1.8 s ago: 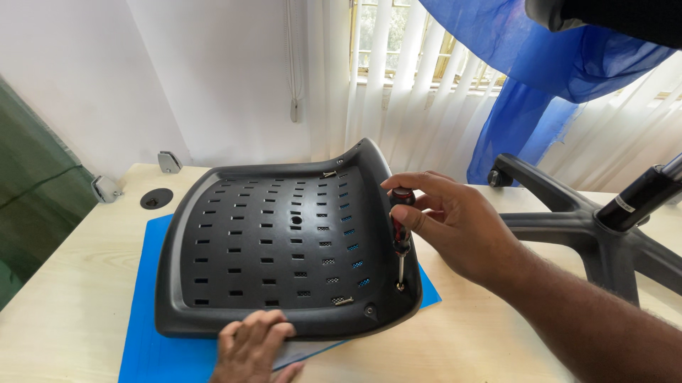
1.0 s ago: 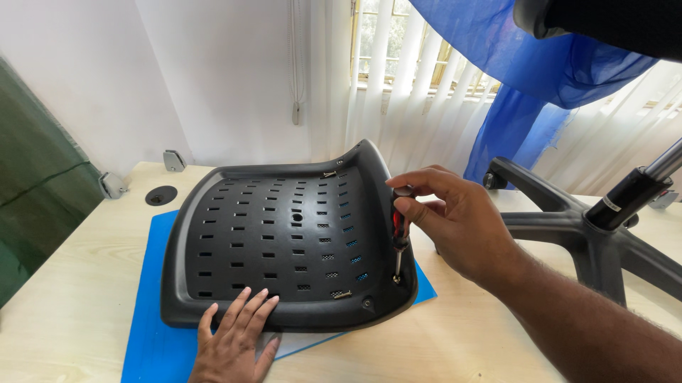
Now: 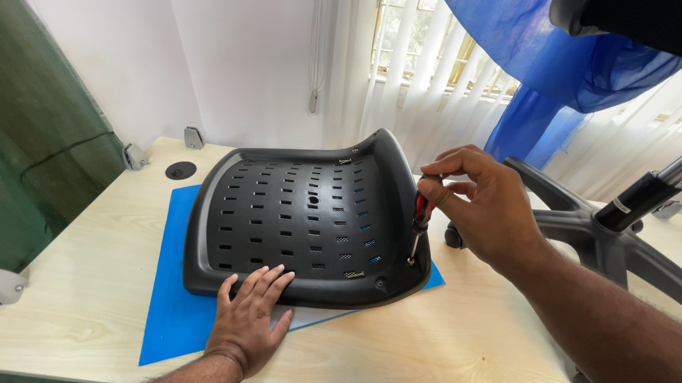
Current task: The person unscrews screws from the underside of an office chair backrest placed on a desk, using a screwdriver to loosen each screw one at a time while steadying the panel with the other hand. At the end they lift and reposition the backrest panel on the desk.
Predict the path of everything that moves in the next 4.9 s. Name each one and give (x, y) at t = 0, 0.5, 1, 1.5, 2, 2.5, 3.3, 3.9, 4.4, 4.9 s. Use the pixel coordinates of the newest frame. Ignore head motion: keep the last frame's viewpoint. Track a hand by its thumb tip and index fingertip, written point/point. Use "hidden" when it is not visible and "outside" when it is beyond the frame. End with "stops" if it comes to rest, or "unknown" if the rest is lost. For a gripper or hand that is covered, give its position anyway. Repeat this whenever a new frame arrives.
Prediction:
left hand: (289, 315)/(290, 273) (292, 314)/(292, 273) (292, 315)/(291, 274) (291, 315)/(292, 274) (289, 316)/(290, 274) (289, 317)/(290, 275) (212, 270)/(161, 259) (222, 283)/(192, 271) (223, 281)/(213, 280) (261, 288)/(229, 275)
right hand: (423, 184)/(424, 173) (423, 192)/(422, 183) (425, 186)/(413, 172) (433, 181)/(422, 168) (432, 182)/(424, 166) (434, 179)/(426, 163) (401, 204)/(401, 185) (410, 208)/(410, 189) (419, 204)/(421, 186) (427, 202)/(431, 189)

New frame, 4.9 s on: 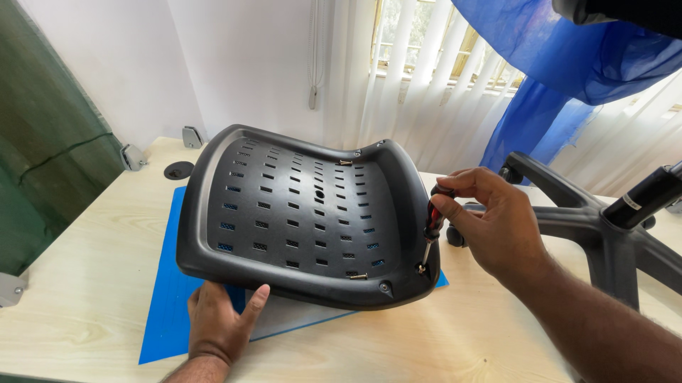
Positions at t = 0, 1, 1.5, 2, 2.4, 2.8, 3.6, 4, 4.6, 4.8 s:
right hand: (436, 202)/(440, 188) (443, 192)/(439, 182) (451, 189)/(445, 178) (462, 199)/(456, 182) (464, 200)/(462, 184) (453, 197)/(452, 188) (458, 188)/(448, 179) (456, 186)/(454, 181) (456, 192)/(454, 186) (461, 189)/(456, 175)

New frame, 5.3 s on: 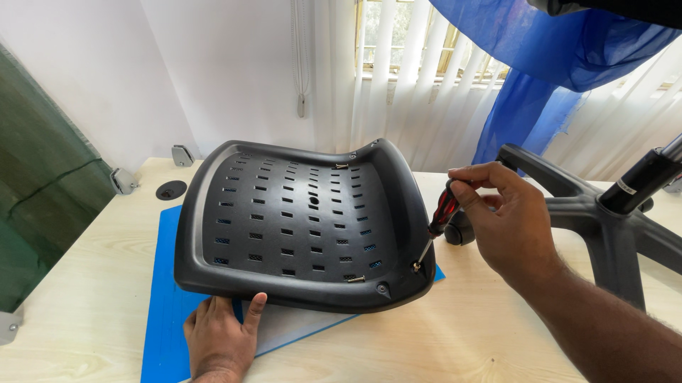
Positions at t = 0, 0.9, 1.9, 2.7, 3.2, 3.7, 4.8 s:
red and black screwdriver: (440, 220) (455, 223) (448, 217) (434, 209) (434, 214) (440, 219) (441, 217)
right hand: (455, 187)/(452, 181) (474, 191)/(473, 180) (461, 185)/(460, 174) (445, 182)/(440, 163) (443, 180)/(440, 174) (450, 182)/(450, 172) (449, 182)/(449, 173)

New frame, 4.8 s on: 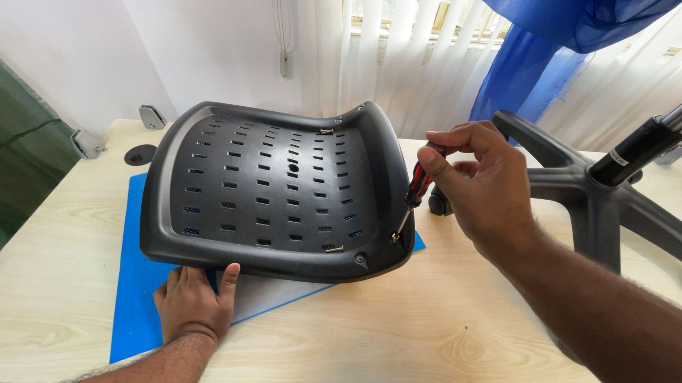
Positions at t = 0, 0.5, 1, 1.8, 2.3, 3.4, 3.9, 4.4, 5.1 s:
right hand: (426, 151)/(427, 141) (421, 156)/(423, 146) (425, 149)/(427, 138) (421, 144)/(421, 136) (425, 139)/(428, 133) (422, 148)/(426, 137) (433, 143)/(434, 129) (437, 144)/(436, 128) (426, 152)/(428, 138)

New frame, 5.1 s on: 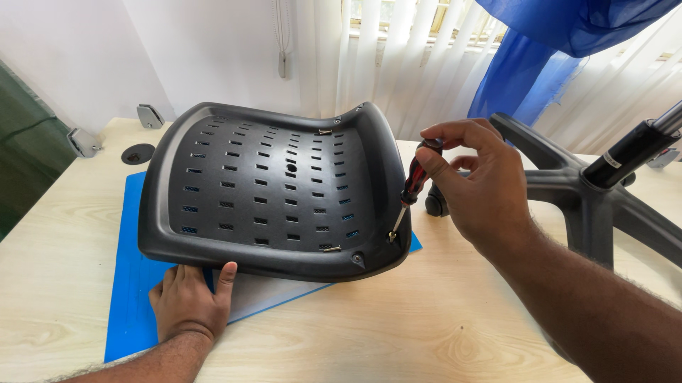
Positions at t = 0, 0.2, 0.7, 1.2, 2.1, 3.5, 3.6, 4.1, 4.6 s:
right hand: (422, 152)/(424, 138) (429, 151)/(420, 134) (419, 154)/(414, 140) (414, 156)/(409, 143) (417, 152)/(413, 137) (419, 170)/(432, 136) (421, 170)/(429, 134) (421, 174)/(436, 129) (420, 163)/(421, 145)

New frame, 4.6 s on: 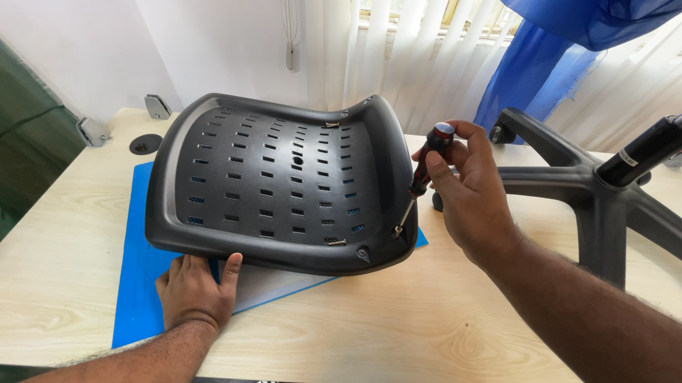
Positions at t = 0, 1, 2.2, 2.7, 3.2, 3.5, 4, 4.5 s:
right hand: (430, 155)/(431, 137) (433, 147)/(429, 148) (429, 148)/(441, 144) (432, 147)/(425, 135) (420, 146)/(430, 142) (427, 145)/(427, 137) (454, 134)/(442, 135) (469, 104)/(438, 139)

